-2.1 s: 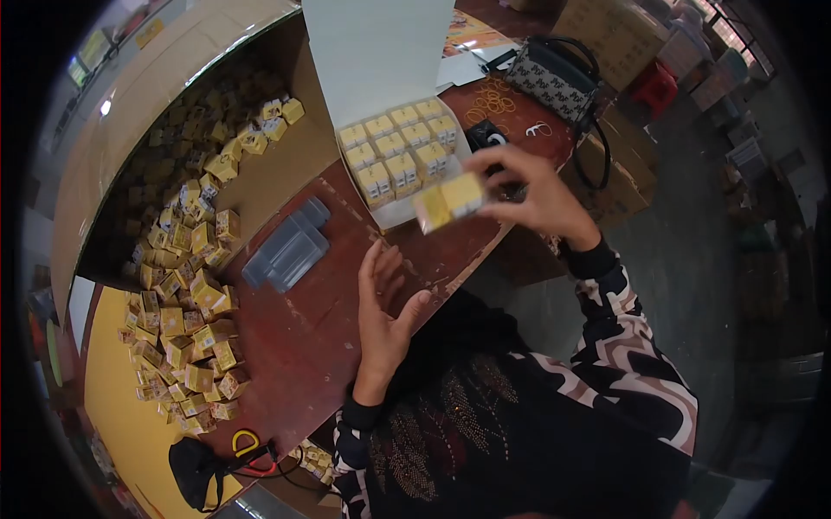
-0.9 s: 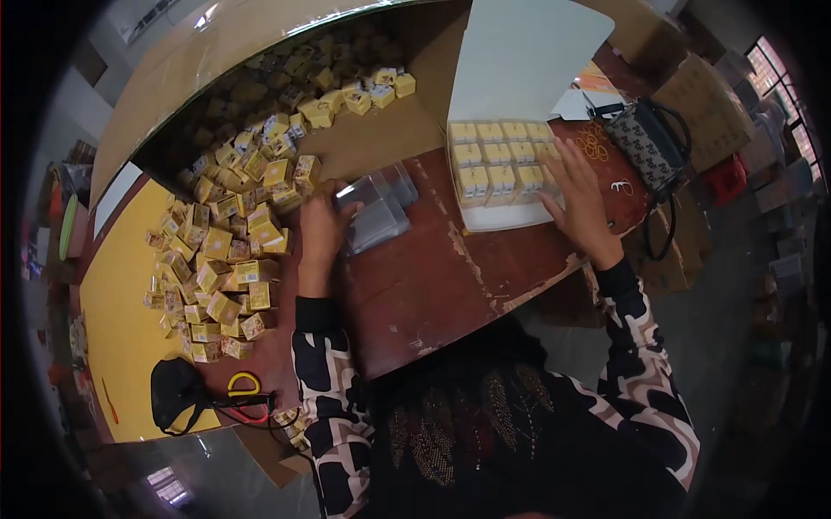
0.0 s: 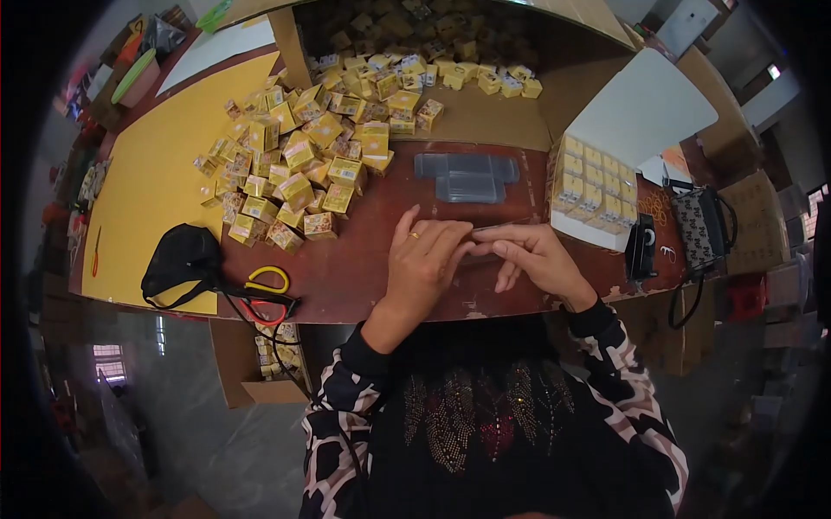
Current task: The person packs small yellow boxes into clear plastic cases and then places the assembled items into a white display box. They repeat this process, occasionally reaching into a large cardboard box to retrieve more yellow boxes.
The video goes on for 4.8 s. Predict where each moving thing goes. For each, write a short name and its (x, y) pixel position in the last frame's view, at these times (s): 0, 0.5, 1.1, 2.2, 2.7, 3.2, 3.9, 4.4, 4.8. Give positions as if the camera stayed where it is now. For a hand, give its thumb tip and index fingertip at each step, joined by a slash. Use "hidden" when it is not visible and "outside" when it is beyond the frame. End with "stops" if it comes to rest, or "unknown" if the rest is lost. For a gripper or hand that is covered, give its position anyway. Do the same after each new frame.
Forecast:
clear plastic case: (467, 240) (433, 268) (362, 279) (426, 287) (437, 288) (448, 288) (452, 284) (470, 298) (472, 302)
small yellow printed box: hidden hidden (357, 169) (454, 243) (450, 259) (461, 257) (464, 254) (480, 266) (479, 271)
left hand: (464, 248)/(464, 229) (436, 276)/(421, 245) (348, 284)/(345, 261) (436, 299)/(418, 257) (446, 297)/(427, 256) (453, 297)/(437, 258) (457, 293)/(440, 254) (461, 308)/(450, 270) (467, 307)/(453, 264)
right hand: (495, 248)/(476, 236) (484, 172)/(472, 176) (358, 185)/(337, 150) (467, 258)/(454, 229) (459, 267)/(458, 249) (470, 261)/(475, 249) (472, 257)/(479, 245) (484, 272)/(498, 253) (487, 277)/(479, 257)

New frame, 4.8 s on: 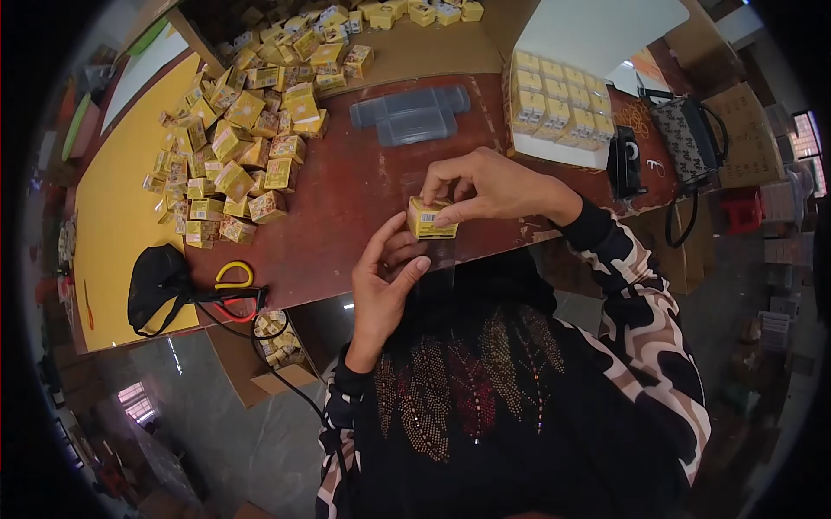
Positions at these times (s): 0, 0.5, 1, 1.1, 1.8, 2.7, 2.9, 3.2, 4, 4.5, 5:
clear plastic case: (434, 253) (433, 251) (434, 247) (436, 247) (434, 246) (414, 247) (399, 245) (384, 231) (384, 243) (392, 228) (385, 214)
small yellow printed box: (432, 218) (430, 230) (432, 234) (433, 234) (429, 233) (405, 258) (393, 261) (383, 251) (398, 268) (399, 249) (389, 232)
yellow keychain toy with white keys: hidden hidden hidden hidden hidden hidden hidden hidden (484, 167) (462, 172) (450, 130)
left hand: (429, 260)/(405, 215) (428, 258)/(404, 211) (425, 250)/(414, 216) (428, 253)/(415, 217) (429, 253)/(396, 205) (422, 268)/(393, 194) (403, 274)/(387, 223) (395, 265)/(377, 221) (408, 300)/(378, 217) (406, 273)/(384, 204) (403, 247)/(371, 204)
right hand: (442, 223)/(429, 201) (440, 234)/(427, 217) (442, 241)/(432, 212) (444, 238)/(437, 212) (430, 219)/(432, 213) (420, 216)/(410, 206) (410, 11)/(421, 6) (416, 20)/(427, 7) (494, 178)/(512, 136) (477, 192)/(466, 145) (476, 153)/(477, 140)

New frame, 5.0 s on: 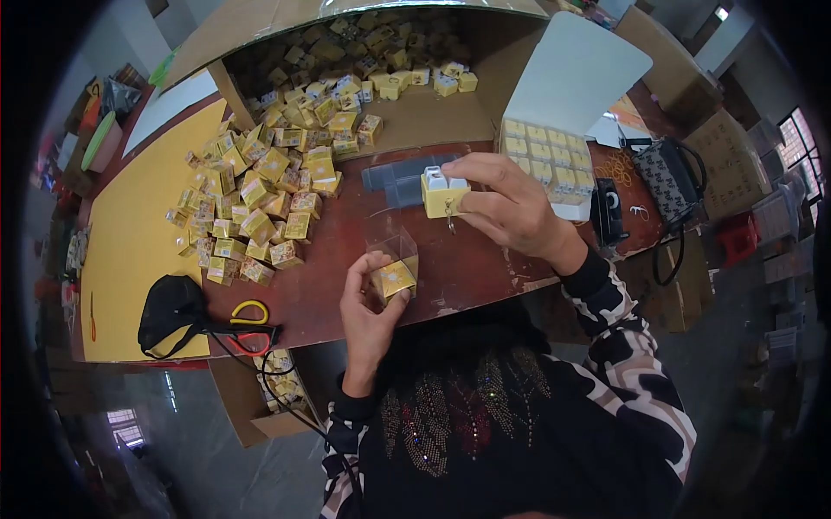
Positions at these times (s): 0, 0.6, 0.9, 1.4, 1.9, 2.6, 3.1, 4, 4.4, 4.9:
clear plastic case: (392, 263) (407, 272) (402, 273) (418, 285) (417, 289) (421, 291) (429, 294) (436, 291) (442, 275) (454, 275)
small yellow printed box: (395, 279) (411, 283) (416, 293) (426, 305) (423, 305) (426, 311) (434, 314) (440, 307) (447, 298) (458, 298)
yellow keychain toy with white keys: (444, 193) (401, 241) (399, 267) (413, 276) (412, 278) (417, 281) (426, 284) (432, 281) (439, 266) (451, 266)
left hand: (407, 292)/(381, 255) (424, 299)/(395, 254) (420, 292)/(373, 243) (415, 300)/(398, 265) (412, 293)/(392, 259) (418, 295)/(398, 254) (422, 293)/(406, 257) (423, 287)/(412, 263) (431, 281)/(416, 263) (443, 279)/(430, 258)
right hand: (465, 211)/(464, 200) (424, 251)/(416, 226) (419, 262)/(405, 225) (426, 280)/(412, 255) (420, 281)/(419, 270) (418, 265)/(424, 260) (426, 267)/(432, 264) (437, 271)/(437, 269) (635, 196)/(633, 199) (623, 225)/(622, 231)

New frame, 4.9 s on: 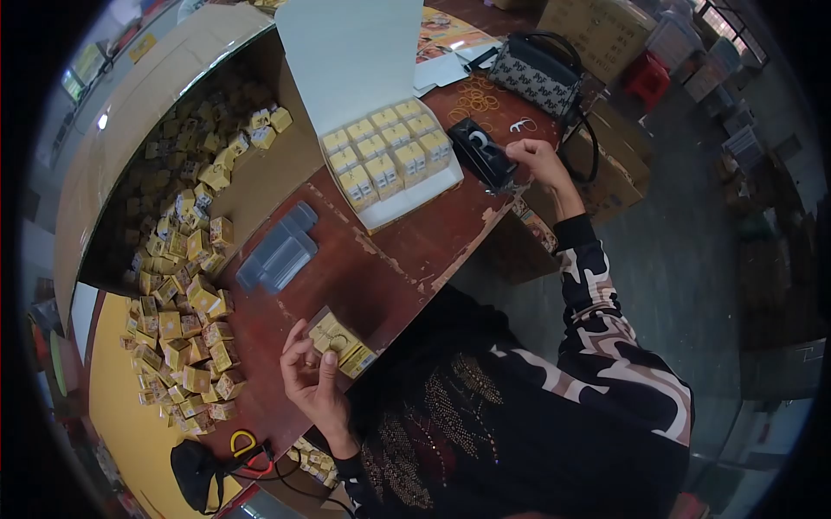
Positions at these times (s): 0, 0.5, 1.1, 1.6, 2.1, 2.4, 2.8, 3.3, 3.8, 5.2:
clear plastic case: (339, 343) (347, 338) (332, 330) (333, 330) (346, 330) (372, 320) (364, 323) (366, 321) (353, 310) (384, 332)
small yellow printed box: (356, 361) (363, 356) (323, 351) (322, 352) (362, 347) (372, 342) (364, 318) (366, 315) (352, 306) (404, 343)
yellow keychain toy with white keys: (331, 336) (338, 330) (334, 327) (335, 327) (338, 322) (371, 308) (370, 340) (372, 337) (361, 326) (368, 326)
left hand: (332, 353)/(309, 342) (334, 348)/(310, 336) (349, 352)/(340, 345) (351, 352)/(342, 346) (346, 340)/(316, 327) (374, 349)/(345, 312) (376, 350)/(349, 316) (380, 347)/(351, 315) (371, 338)/(333, 313) (378, 347)/(386, 342)
right hand: (505, 157)/(507, 163) (515, 173)/(514, 178) (377, 323)/(352, 265) (356, 328)/(343, 284) (367, 346)/(329, 292) (380, 325)/(342, 260) (506, 138)/(508, 143) (521, 161)/(518, 164) (505, 172)/(501, 170) (362, 284)/(352, 287)

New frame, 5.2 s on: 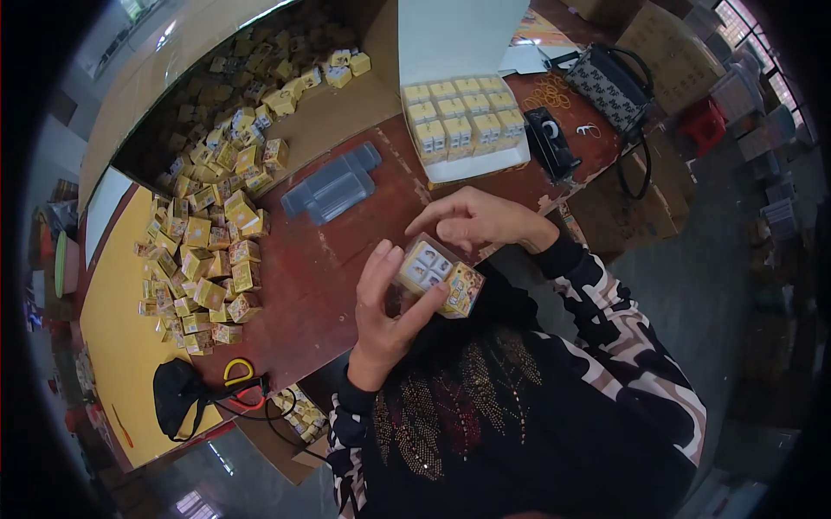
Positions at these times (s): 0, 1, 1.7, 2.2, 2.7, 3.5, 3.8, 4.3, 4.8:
clear plastic case: (440, 276) (443, 162) stops
yellow keychain toy with white keys: (426, 266) (442, 159) stops
clear plastic case: hidden (339, 182) (344, 231) (344, 294) (297, 309) (312, 298) (324, 295) (302, 286) (288, 283)
small yellow printed box: (241, 210) (241, 210) (241, 210) (241, 210) (240, 206) (360, 235) (355, 263) (375, 253) (362, 283)
left hand: (428, 291)/(444, 284) (338, 194)/(322, 158) (322, 239)/(318, 233) (358, 299)/(334, 267) (280, 333)/(294, 305) (290, 337)/(298, 293) (296, 323)/(311, 275) (295, 290)/(266, 269) (389, 295)/(333, 252)
right hand: (435, 221)/(415, 227) (462, 174)/(451, 147) (381, 221)/(364, 203) (374, 288)/(350, 276) (240, 208)/(230, 183) (367, 230)/(353, 212) (361, 258)/(341, 244) (388, 232)/(363, 240) (375, 256)/(358, 268)

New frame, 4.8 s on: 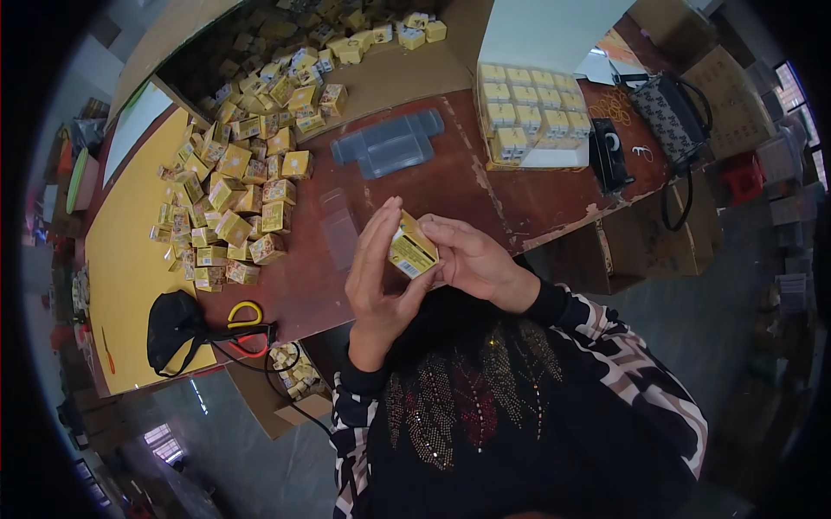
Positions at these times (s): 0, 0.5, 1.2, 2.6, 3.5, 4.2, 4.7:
clear plastic case: (339, 231) (339, 231) (339, 231) (338, 226) (364, 232) stops
small yellow printed box: (412, 247) (417, 249) (424, 255) (464, 209) (462, 237) (462, 244) (482, 231)
left hand: (440, 264)/(397, 206) (442, 266)/(413, 216) (447, 288)/(406, 235) (353, 238)/(301, 218) (468, 265)/(447, 209) (472, 275)/(442, 216) (473, 244)/(466, 224)
right hand: (434, 221)/(411, 230) (427, 260)/(413, 207) (435, 262)/(420, 231) (471, 223)/(454, 194) (487, 255)/(488, 223) (495, 259)/(490, 225) (511, 235)/(508, 218)

